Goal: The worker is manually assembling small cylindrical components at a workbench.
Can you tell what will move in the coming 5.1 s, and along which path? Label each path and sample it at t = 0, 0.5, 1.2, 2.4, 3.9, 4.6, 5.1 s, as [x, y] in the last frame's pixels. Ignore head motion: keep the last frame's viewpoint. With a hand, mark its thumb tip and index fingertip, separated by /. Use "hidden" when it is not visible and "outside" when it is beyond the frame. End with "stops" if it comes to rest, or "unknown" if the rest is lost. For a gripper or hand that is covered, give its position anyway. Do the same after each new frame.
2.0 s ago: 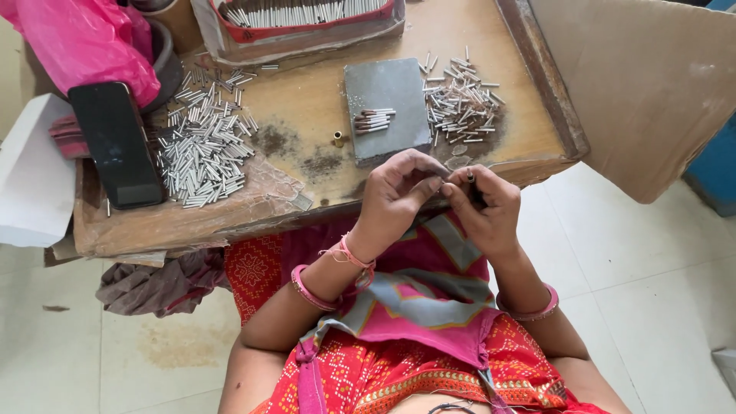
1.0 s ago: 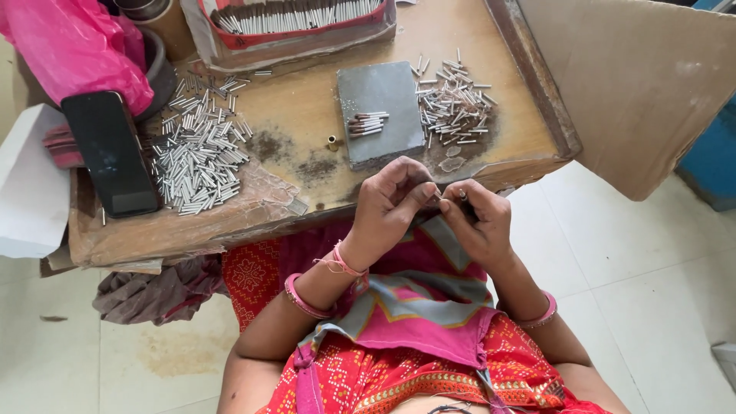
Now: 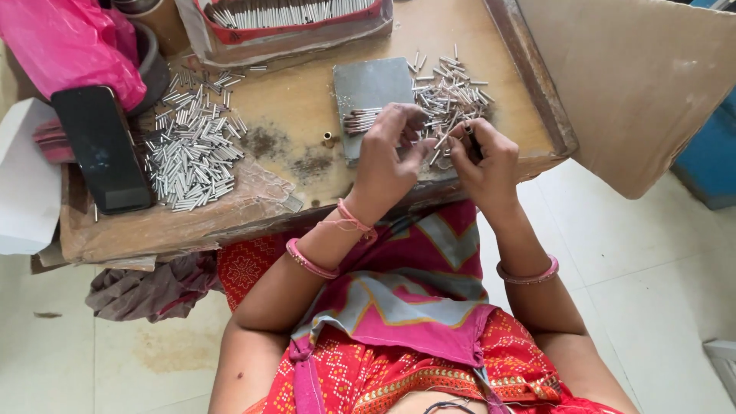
dark pen-like hand tool with metal tip: [471, 143] [468, 139] [491, 132] [469, 198] [458, 211] [468, 153] [452, 140]
small white cylinder with copper wire: [442, 141] [449, 154] [460, 173] [442, 183] [433, 193] [364, 123] hidden
left hand: [432, 142]/[424, 117] [423, 129]/[426, 121] [453, 169]/[451, 166] [435, 183]/[437, 173] [433, 185]/[427, 180] [363, 125]/[361, 112] [418, 118]/[415, 116]
right hand: [453, 140]/[455, 136] [446, 135]/[456, 115] [491, 140]/[474, 121] [444, 188]/[447, 184] [438, 198]/[442, 195] [457, 156]/[465, 145] [434, 134]/[437, 123]

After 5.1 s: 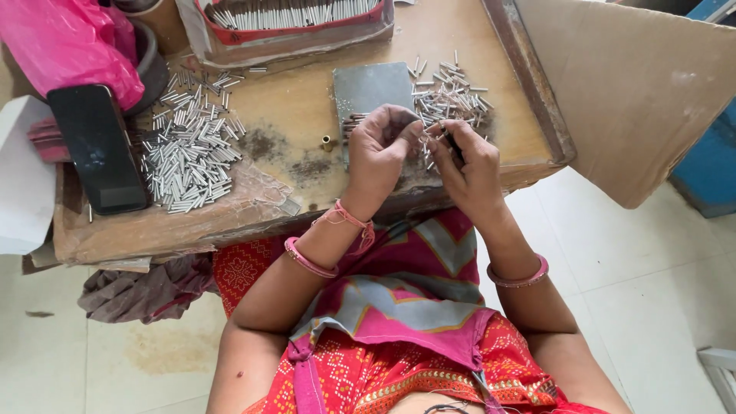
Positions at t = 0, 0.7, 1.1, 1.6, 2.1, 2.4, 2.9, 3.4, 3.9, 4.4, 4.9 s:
dark pen-like hand tool with metal tip: [453, 147] [447, 174] [452, 191] [465, 197] [457, 209] [467, 209] [469, 171] [475, 173] [468, 190] [463, 167] [433, 188]
small white cylinder with copper wire: [427, 135] [426, 150] [420, 163] [434, 181] [434, 187] [437, 196] [400, 171] [362, 142] [362, 142] [362, 142] hidden
small white cylinder with copper wire: hidden hidden hidden hidden hidden hidden hidden [445, 170] [438, 178] [426, 176] [413, 170]
left hand: [419, 124]/[417, 123] [419, 141]/[417, 139] [418, 157]/[412, 155] [423, 174]/[424, 170] [429, 184]/[425, 178] [433, 189]/[428, 183] [397, 174]/[394, 168] [443, 170]/[434, 149] [432, 188]/[436, 169] [418, 171]/[419, 171] [403, 159]/[402, 156]
right hand: [435, 141]/[438, 130] [435, 163]/[426, 134] [436, 179]/[428, 161] [436, 189]/[447, 184] [437, 197]/[440, 197] [443, 199]/[446, 196] [456, 160]/[455, 153] [451, 170]/[456, 163] [445, 176]/[449, 175] [458, 156]/[445, 140] [426, 176]/[419, 152]

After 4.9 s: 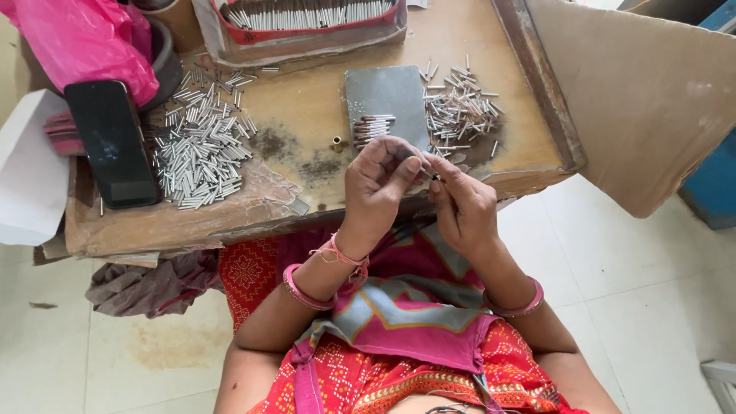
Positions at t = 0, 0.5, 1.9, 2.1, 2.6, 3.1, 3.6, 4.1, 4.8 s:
dark pen-like hand tool with metal tip: [444, 189] [450, 205] [455, 216] [472, 175] [464, 155] [484, 123] [454, 162] [449, 174] [469, 189]
small white cylinder with copper wire: [424, 170] [422, 176] [432, 202] [412, 177] [369, 145] hidden hidden hidden hidden
small white cylinder with copper wire: hidden hidden hidden hidden [446, 141] [433, 117] [423, 123] [414, 137] [439, 172]
left hand: [414, 159]/[414, 156] [418, 171]/[416, 168] [427, 200]/[426, 188] [404, 180]/[404, 170] [435, 166]/[441, 150] [434, 123]/[433, 119] [411, 113]/[411, 112] [423, 143]/[419, 137] [434, 170]/[437, 161]
right hand: [437, 177]/[431, 152] [435, 192]/[430, 163] [436, 203]/[441, 198] [450, 164]/[456, 161] [446, 159]/[453, 149] [468, 112]/[476, 97] [441, 136]/[433, 120] [437, 158]/[432, 125] [443, 177]/[446, 176]

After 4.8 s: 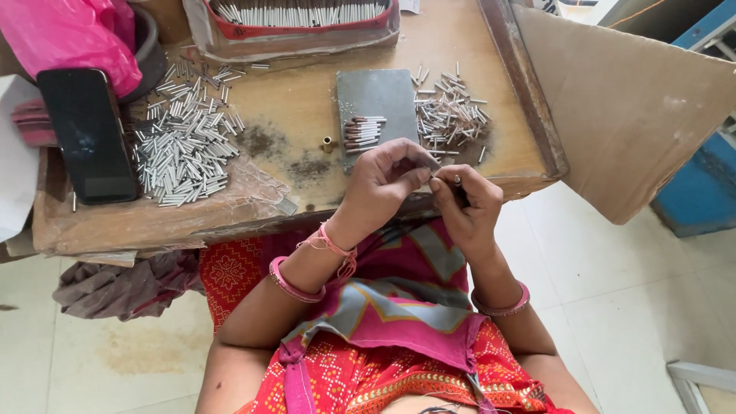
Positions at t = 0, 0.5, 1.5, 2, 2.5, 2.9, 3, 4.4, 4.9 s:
dark pen-like hand tool with metal tip: [460, 192] [463, 192] [446, 188] [458, 176] [466, 136] [432, 175] [437, 187] [450, 210] [459, 155]
small white cylinder with copper wire: [431, 175] [435, 175] [393, 164] hidden hidden hidden hidden hidden hidden
small white cylinder with copper wire: hidden hidden hidden [429, 164] [435, 172] [411, 155] [410, 163] [430, 190] [385, 155]
left hand: [426, 173]/[430, 164] [430, 172]/[428, 163] [388, 166]/[388, 158] [420, 162]/[411, 143] [429, 165]/[429, 164] [400, 145]/[401, 142] [403, 155]/[404, 151] [420, 184]/[420, 178] [384, 158]/[384, 151]
right hand: [435, 180]/[438, 179] [435, 182]/[439, 182] [439, 178]/[436, 170] [435, 173]/[440, 165] [467, 138]/[451, 128] [425, 166]/[419, 143] [422, 171]/[418, 138] [430, 198]/[435, 195] [450, 154]/[454, 148]

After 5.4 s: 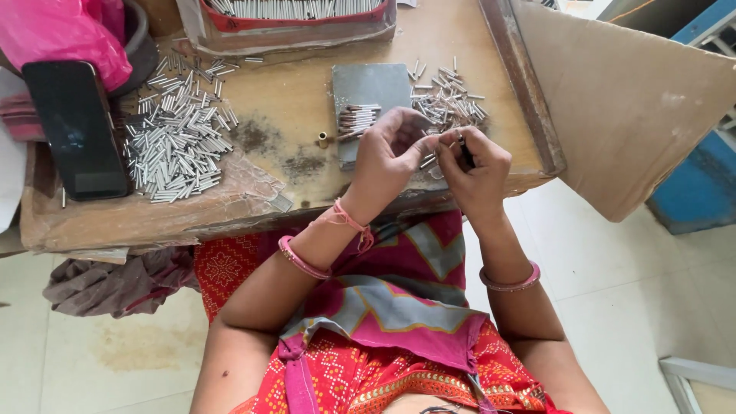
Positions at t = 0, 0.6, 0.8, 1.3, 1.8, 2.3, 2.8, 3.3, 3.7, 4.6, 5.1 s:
dark pen-like hand tool with metal tip: [465, 153] [472, 101] [441, 134] [442, 155] [453, 169] [453, 171] [453, 184] [440, 174] [421, 148] [432, 189] [422, 169]
small white cylinder with copper wire: [435, 137] [441, 140] [411, 108] [412, 126] [426, 160] [423, 156] [423, 168] [392, 168] [363, 136] [359, 141] [359, 141]
small white cylinder with copper wire: hidden hidden hidden hidden hidden hidden hidden [404, 137] [403, 141] [399, 175] [397, 172]
left hand: [434, 139]/[427, 129] [436, 137]/[434, 141] [400, 102]/[398, 101] [415, 125]/[412, 123] [423, 154]/[422, 147] [415, 145]/[414, 143] [424, 167]/[417, 163] [388, 169]/[383, 164] [355, 129]/[361, 117] [396, 174]/[393, 172] [393, 170]/[390, 165]
right hand: [437, 144]/[443, 141] [468, 93]/[456, 84] [436, 114]/[427, 101] [427, 138]/[421, 107] [429, 158]/[430, 153] [427, 161]/[433, 159] [429, 172]/[432, 170] [415, 161]/[419, 159] [414, 146]/[418, 139] [408, 177]/[412, 169] [425, 166]/[416, 150]

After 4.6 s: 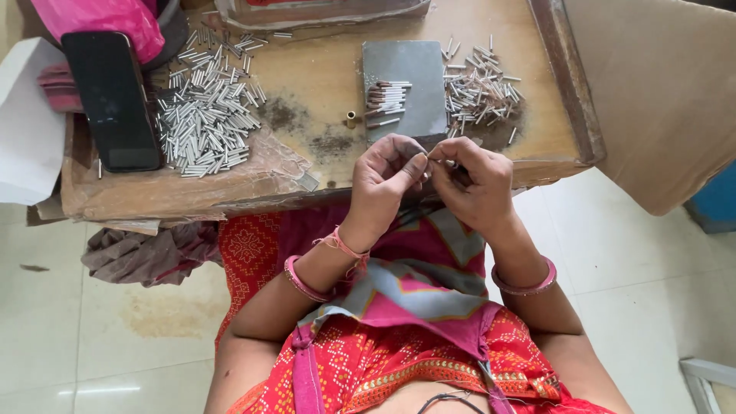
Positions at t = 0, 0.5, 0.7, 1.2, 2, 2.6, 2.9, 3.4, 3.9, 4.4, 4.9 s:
dark pen-like hand tool with metal tip: [459, 175] [450, 153] [445, 178] [446, 188] [465, 196] [467, 204] [460, 209] [466, 208] [472, 158] [488, 147] [516, 124]
small white cylinder with copper wire: [425, 159] [424, 156] [422, 154] [422, 168] [437, 181] [437, 173] [436, 175] [441, 191] hidden hidden hidden
small white cylinder with copper wire: hidden hidden hidden hidden hidden hidden hidden hidden hidden [461, 132] [481, 171]
left hand: [422, 157]/[419, 156] [419, 154]/[417, 148] [413, 149]/[412, 142] [419, 169]/[421, 161] [429, 173]/[425, 173] [434, 174]/[433, 173] [433, 174]/[432, 176] [441, 185]/[436, 178] [377, 112]/[383, 104] [459, 132]/[456, 125] [475, 169]/[471, 171]
right hand: [434, 161]/[440, 153] [454, 150]/[445, 133] [441, 165]/[433, 143] [432, 177]/[430, 138] [441, 187]/[449, 187] [441, 194]/[448, 190] [439, 200]/[443, 193] [446, 194]/[448, 189] [467, 154]/[468, 147] [462, 142]/[468, 133] [502, 124]/[500, 106]

